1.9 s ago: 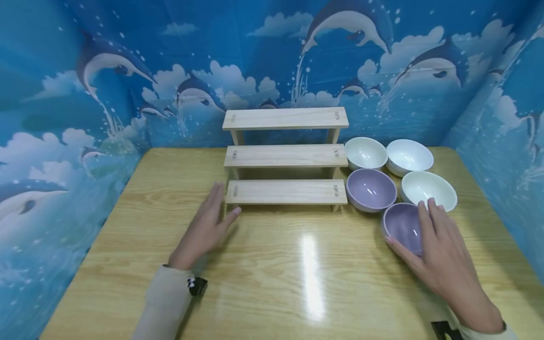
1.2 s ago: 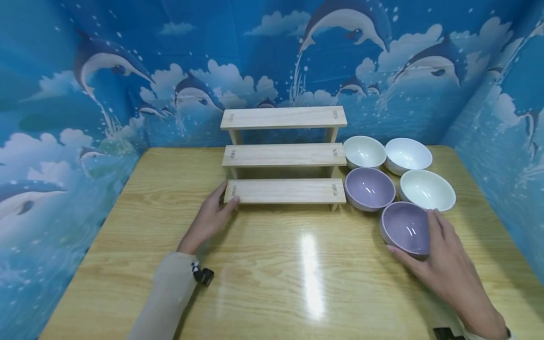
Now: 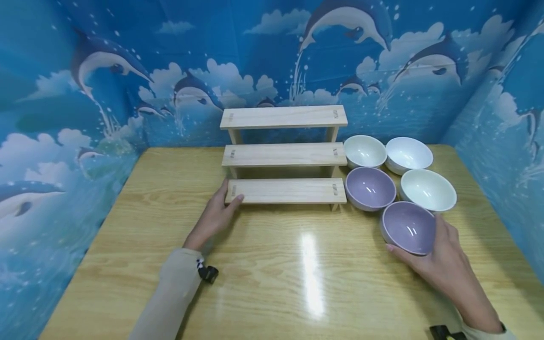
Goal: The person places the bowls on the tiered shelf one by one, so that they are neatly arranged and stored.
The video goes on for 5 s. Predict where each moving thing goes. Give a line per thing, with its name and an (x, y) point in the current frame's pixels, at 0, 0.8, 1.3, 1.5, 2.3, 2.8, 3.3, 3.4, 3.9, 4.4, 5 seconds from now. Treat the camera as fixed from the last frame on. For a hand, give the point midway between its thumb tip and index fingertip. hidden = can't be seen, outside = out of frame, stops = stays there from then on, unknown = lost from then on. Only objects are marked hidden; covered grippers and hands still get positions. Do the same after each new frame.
purple bowl: (409, 229) (409, 228) (409, 228) (409, 228) (414, 230) (414, 231) (405, 227) (402, 227) (389, 224) (371, 218) (352, 213)
right hand: (410, 228) (409, 228) (409, 228) (411, 229) (415, 231) (414, 233) (406, 229) (404, 229) (391, 224) (372, 217) (350, 214)

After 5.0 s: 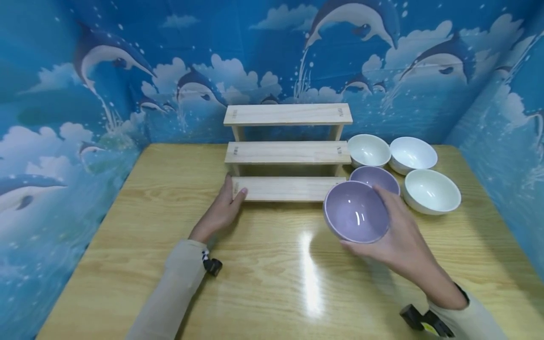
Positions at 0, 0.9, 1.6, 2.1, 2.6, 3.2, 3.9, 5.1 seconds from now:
purple bowl: (357, 212) (333, 203) (312, 191) (293, 181) (281, 166) (263, 149) (253, 124) (247, 103)
right hand: (354, 213) (335, 203) (313, 191) (295, 182) (284, 167) (267, 149) (256, 124) (250, 100)

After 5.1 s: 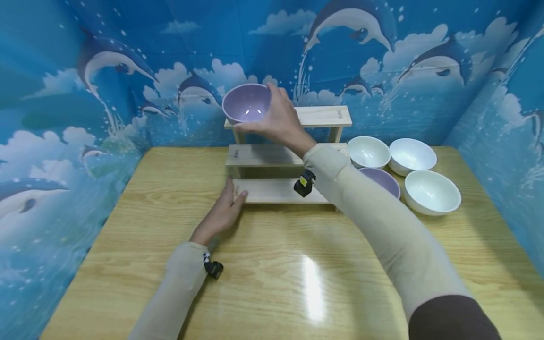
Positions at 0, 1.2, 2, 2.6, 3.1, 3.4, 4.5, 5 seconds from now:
right hand: (250, 102) (250, 93) (248, 92) (253, 96) (256, 102) (261, 112) (328, 151) (377, 156)

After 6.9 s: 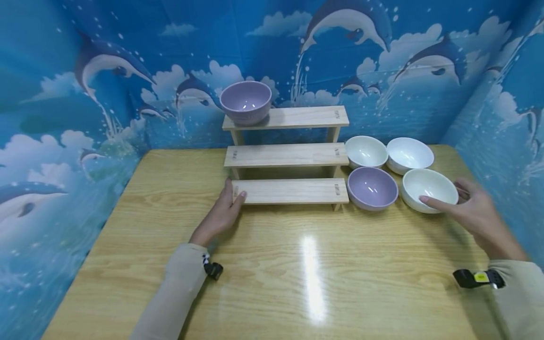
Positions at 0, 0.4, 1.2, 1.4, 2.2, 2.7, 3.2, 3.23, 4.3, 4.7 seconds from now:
white bowl: (429, 191) (429, 190) (425, 188) (426, 188) (432, 189) (436, 189) (437, 188) (438, 188) (421, 174) (406, 164)
right hand: (435, 190) (429, 192) (428, 188) (429, 188) (435, 189) (440, 189) (440, 189) (440, 188) (419, 171) (412, 161)

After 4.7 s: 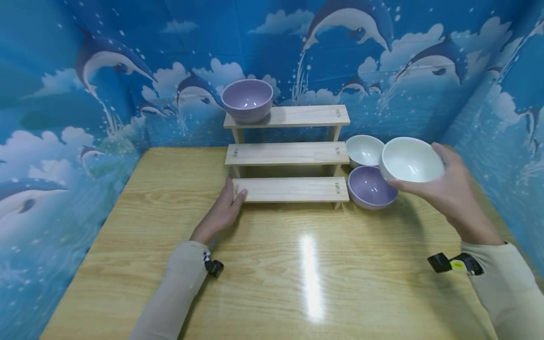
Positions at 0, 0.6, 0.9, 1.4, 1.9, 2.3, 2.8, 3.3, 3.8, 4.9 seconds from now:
white bowl: (411, 162) (384, 151) (370, 146) (354, 135) (342, 124) (334, 114) (326, 107) (323, 100) (321, 98) (318, 96)
right hand: (412, 161) (386, 148) (372, 143) (355, 131) (343, 119) (333, 109) (326, 101) (325, 95) (323, 91) (321, 88)

